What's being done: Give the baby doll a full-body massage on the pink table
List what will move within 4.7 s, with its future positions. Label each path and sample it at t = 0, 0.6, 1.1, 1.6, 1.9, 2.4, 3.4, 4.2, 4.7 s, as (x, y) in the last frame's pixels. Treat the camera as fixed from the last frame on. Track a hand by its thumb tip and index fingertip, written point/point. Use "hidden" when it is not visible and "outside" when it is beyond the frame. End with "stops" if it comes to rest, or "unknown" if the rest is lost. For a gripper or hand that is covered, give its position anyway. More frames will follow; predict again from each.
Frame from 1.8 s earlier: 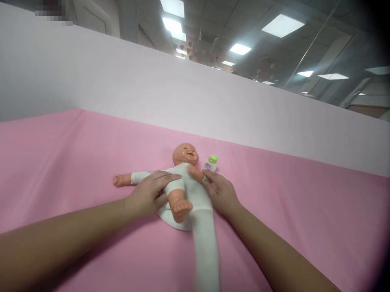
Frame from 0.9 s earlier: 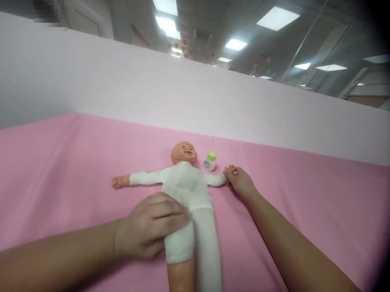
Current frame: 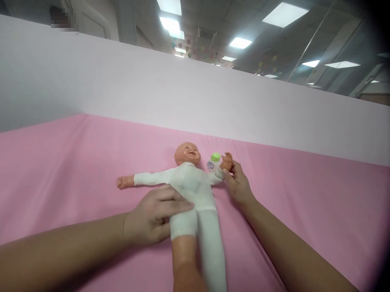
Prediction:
left hand: (182, 221)/(197, 207) (181, 217)/(197, 208) (176, 192)/(185, 180) (180, 243)/(199, 231) (176, 210)/(192, 199) (174, 190)/(181, 186) (176, 194)/(187, 187) (179, 242)/(197, 240) (170, 191)/(177, 188)
right hand: (224, 169)/(225, 159) (227, 168)/(234, 161) (207, 184)/(195, 172) (228, 168)/(231, 164) (224, 171)/(231, 165) (207, 180)/(199, 171) (214, 176)/(213, 161) (226, 169)/(231, 166) (214, 176)/(213, 164)

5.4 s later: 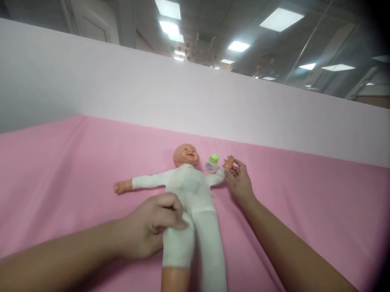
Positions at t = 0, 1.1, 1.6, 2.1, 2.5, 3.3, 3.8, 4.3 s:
baby doll in white outfit: (189, 191) (178, 186) (180, 190) stops
left hand: (178, 233)/(188, 232) (170, 186)/(165, 173) (168, 180)/(158, 163) (169, 187)/(172, 166) (171, 192)/(181, 179) (162, 171)/(158, 162) (174, 192)/(178, 169) (174, 191)/(182, 174)
right hand: (226, 169)/(232, 160) (199, 215)/(187, 189) (181, 259)/(167, 255) unknown

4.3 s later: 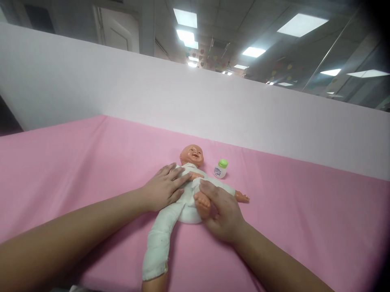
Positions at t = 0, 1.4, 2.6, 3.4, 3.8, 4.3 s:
left hand: (182, 190)/(190, 174) (177, 174)/(186, 163) (178, 169)/(180, 158) (182, 175)/(189, 164) (159, 154)/(157, 155) (184, 180)/(194, 170)
right hand: (203, 206)/(199, 187) (207, 203)/(205, 187) (201, 257)/(195, 244) (208, 216)/(206, 197) (188, 291)/(183, 273) (212, 206)/(213, 186)

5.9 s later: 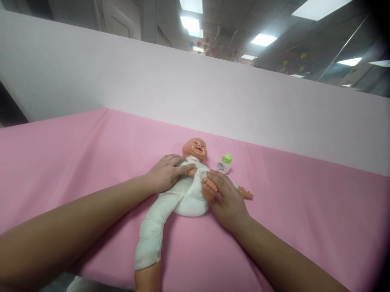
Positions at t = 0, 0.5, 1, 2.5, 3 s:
left hand: (183, 173)/(194, 166) (174, 156)/(174, 145) (162, 149)/(165, 148) (156, 153)/(150, 143) (166, 157)/(167, 150)
right hand: (210, 190)/(207, 175) (205, 216)/(205, 199) (190, 286)/(185, 264) (191, 291)/(179, 263) (209, 193)/(212, 201)

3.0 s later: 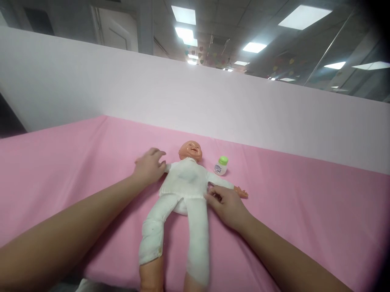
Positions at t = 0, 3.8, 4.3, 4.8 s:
baby doll in white outfit: (185, 182) (193, 179) stops
left hand: (164, 161)/(165, 155) (183, 179)/(187, 169) (182, 205)/(188, 170) (177, 206)/(187, 167)
right hand: (206, 194)/(209, 202) (201, 194)/(206, 177) (196, 210)/(206, 173) (205, 210)/(209, 171)

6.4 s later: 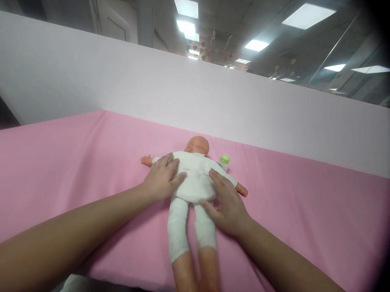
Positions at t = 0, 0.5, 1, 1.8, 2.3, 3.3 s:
left hand: (185, 173)/(181, 162) (194, 209)/(195, 205) (193, 194)/(191, 199) (193, 197)/(200, 175) (194, 195)/(197, 177) (191, 176)/(194, 166)
right hand: (204, 201)/(209, 173) (200, 208)/(193, 198) (200, 206)/(195, 192) (197, 205)/(202, 175) (196, 199)/(195, 177) (197, 177)/(194, 166)

